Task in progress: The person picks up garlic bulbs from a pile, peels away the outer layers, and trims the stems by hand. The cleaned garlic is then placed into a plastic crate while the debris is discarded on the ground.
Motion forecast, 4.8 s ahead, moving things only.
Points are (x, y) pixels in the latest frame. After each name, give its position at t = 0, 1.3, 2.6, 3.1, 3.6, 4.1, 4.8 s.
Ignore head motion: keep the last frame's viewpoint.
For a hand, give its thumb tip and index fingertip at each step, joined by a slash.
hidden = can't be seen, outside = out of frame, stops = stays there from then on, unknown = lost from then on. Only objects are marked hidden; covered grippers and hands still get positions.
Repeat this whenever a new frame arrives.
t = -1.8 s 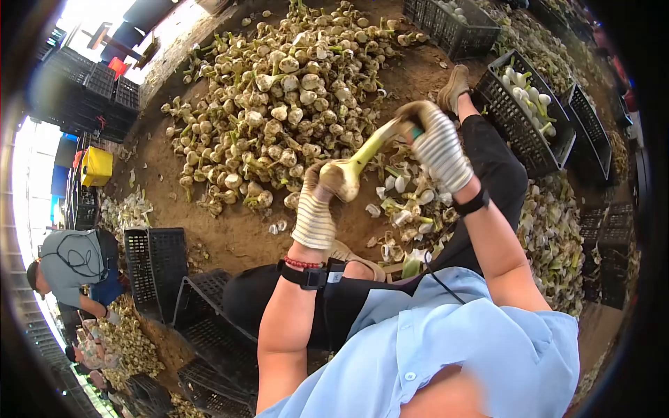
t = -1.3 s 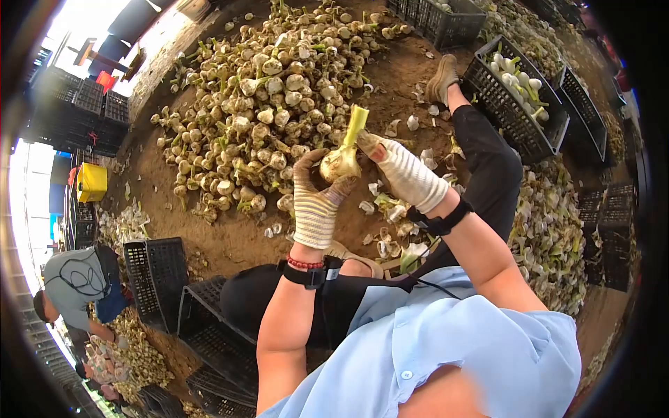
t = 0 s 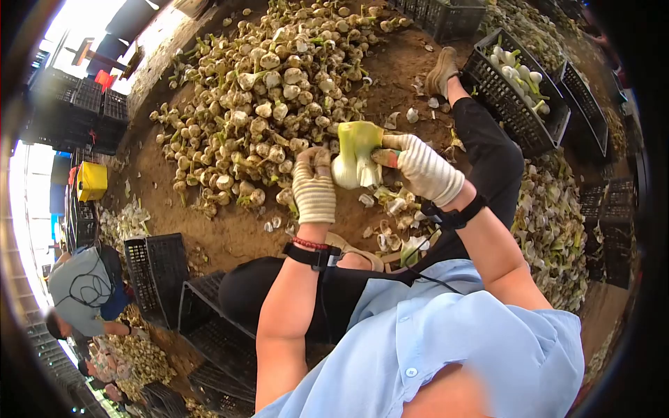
garlic bulb with green stem: (346, 170) (337, 145) hidden hidden hidden hidden hidden
garlic bulb with green stem: hidden hidden hidden (288, 67) (290, 157) (313, 166) (319, 167)
left hand: (326, 153)/(325, 147) (331, 175)/(329, 159) (308, 158)/(297, 144) (279, 160)/(276, 152) (305, 162)/(279, 145) (332, 173)/(296, 152) (301, 149)/(310, 149)
right hand: (375, 155)/(362, 153) (358, 145)/(361, 137) (324, 88)/(324, 81) (282, 83)/(287, 70) (315, 148)/(309, 133) (320, 151)/(317, 144) (346, 155)/(332, 155)

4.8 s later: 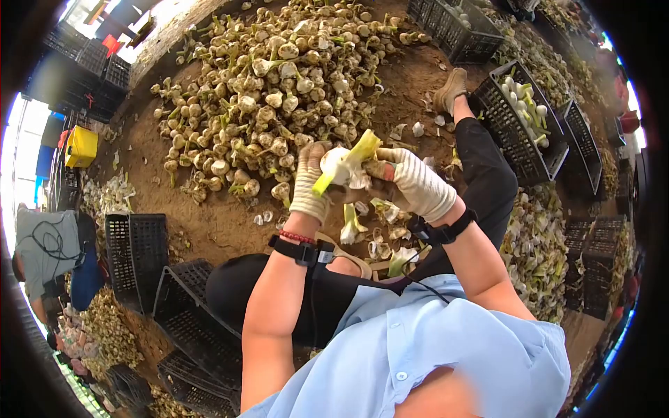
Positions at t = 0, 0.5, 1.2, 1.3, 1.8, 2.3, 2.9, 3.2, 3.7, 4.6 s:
garlic bulb with green stem: (337, 165) (362, 160) (363, 152) (363, 153) (372, 147) (379, 154) (386, 158) (433, 144) hidden hidden
left hand: (317, 145)/(325, 146) (346, 167)/(339, 156) (348, 178)/(347, 179) (348, 179)/(347, 180) (367, 190)/(374, 187) (368, 191)/(376, 189) (373, 191)/(380, 189) (387, 168)/(399, 144) (305, 149)/(297, 137) (301, 133)/(283, 119)
right hand: (373, 157)/(355, 155) (407, 139)/(398, 140) (424, 136)/(423, 127) (425, 140)/(424, 131) (389, 150)/(389, 133) (411, 143)/(409, 136) (430, 157)/(426, 135) (435, 147)/(429, 132) (369, 90)/(363, 90) (314, 136)/(303, 108)

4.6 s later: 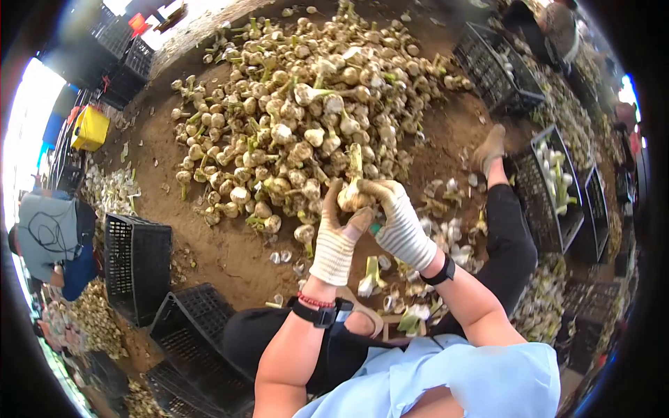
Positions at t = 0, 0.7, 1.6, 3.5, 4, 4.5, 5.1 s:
garlic bulb with short stem: (354, 195) (426, 260) (432, 253) (555, 187) hidden hidden hidden
garlic bulb with long green stem: hidden hidden hidden hidden (356, 120) (355, 199) (402, 257)
left hand: (363, 213)/(337, 183) (433, 282)/(416, 237) (424, 247)/(414, 235) (408, 247)/(396, 215) (346, 222)/(338, 206) (351, 215)/(346, 199) (403, 264)/(396, 246)
right hand: (371, 212)/(366, 180) (451, 259)/(435, 233) (454, 263)/(444, 248) (532, 200)/(525, 191) (355, 140)/(346, 121) (359, 216)/(370, 166) (421, 249)/(411, 232)

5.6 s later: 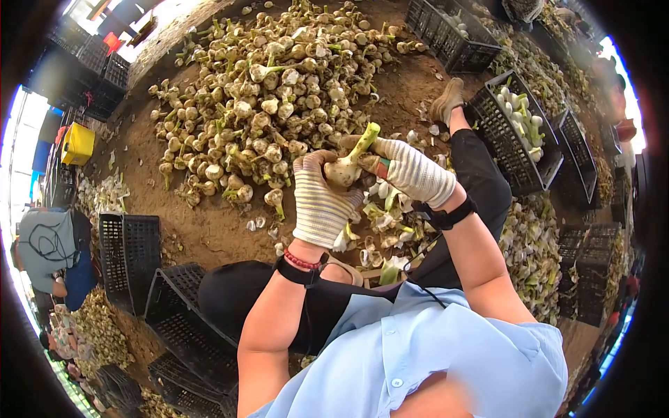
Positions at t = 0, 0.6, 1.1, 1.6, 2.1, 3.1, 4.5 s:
garlic bulb with long green stem: (342, 172) (348, 170) (325, 170) (340, 167) (354, 158) hidden hidden
large garlic bulb with green stem: (258, 73) (258, 73) (258, 73) (258, 73) (258, 73) (258, 72) (329, 159)
left hand: (355, 184)/(333, 156) (301, 156)/(304, 153) (302, 160)/(304, 157) (339, 167)/(331, 162) (348, 174)/(340, 167) (295, 154)/(288, 148) (343, 183)/(317, 142)
right hand: (364, 162)/(348, 150) (375, 158)/(366, 157) (382, 170)/(374, 166) (359, 173)/(358, 161) (393, 178)/(391, 150) (254, 77)/(267, 64) (348, 149)/(340, 140)

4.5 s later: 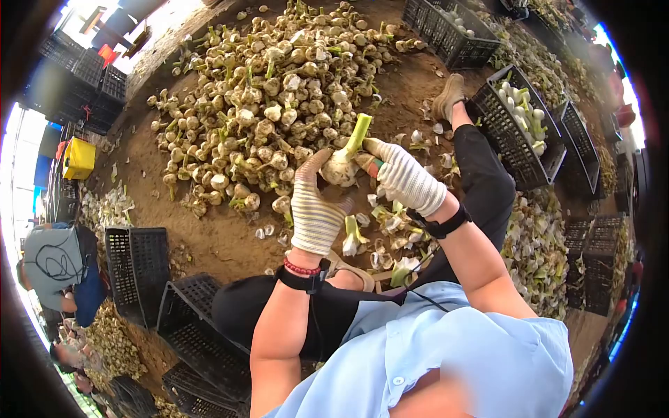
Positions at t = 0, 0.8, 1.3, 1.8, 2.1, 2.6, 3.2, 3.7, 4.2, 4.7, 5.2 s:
large garlic bulb with green stem: (339, 168) (336, 175) (361, 160) (372, 165) (376, 166) (456, 134) hidden hidden hidden hidden hidden
garlic bulb with dry stem: hidden hidden hidden hidden hidden hidden (292, 123) (301, 125) (343, 170) (374, 169) (363, 163)
left hand: (355, 192)/(327, 153) (304, 155)/(306, 153) (359, 182)/(355, 167) (342, 178)/(338, 173) (342, 169)/(334, 158) (349, 170)/(339, 141) (292, 168)/(283, 159) (293, 169)/(283, 158) (352, 186)/(332, 152) (391, 190)/(359, 150) (378, 186)/(346, 144)
right hand: (359, 159)/(350, 150) (417, 171)/(408, 165) (381, 169)/(379, 156) (410, 180)/(406, 141) (390, 202)/(385, 171) (462, 136)/(453, 127) (288, 121)/(300, 107) (300, 115)/(304, 109) (368, 159)/(346, 160) (415, 156)/(376, 155) (387, 162)/(376, 150)

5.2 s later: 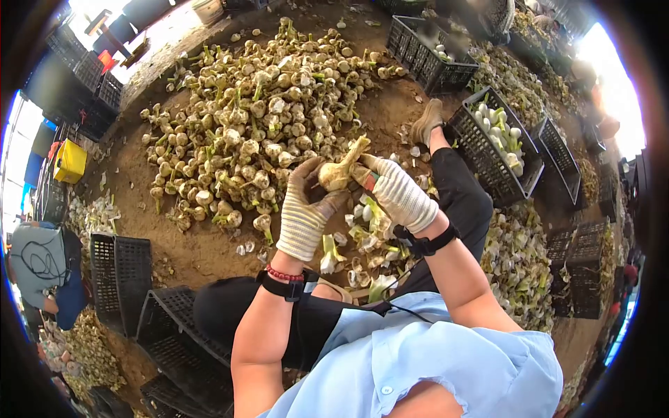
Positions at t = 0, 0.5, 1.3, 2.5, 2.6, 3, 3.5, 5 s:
garlic bulb with dry stem: (333, 177) (344, 177) (322, 186) (330, 170) (333, 170) (337, 177) (349, 177) (457, 198)
left hand: (347, 197)/(319, 159) (341, 182)/(338, 164) (293, 169)/(299, 174) (332, 191)/(320, 183) (333, 187)/(322, 182) (336, 194)/(328, 188) (341, 202)/(336, 195) (343, 198)/(329, 159)
right hand: (355, 175)/(346, 165) (371, 179)/(364, 171) (338, 196)/(330, 191) (360, 185)/(345, 162) (358, 185)/(345, 160) (370, 173)/(370, 159) (375, 166)/(375, 162) (464, 187)/(455, 186)

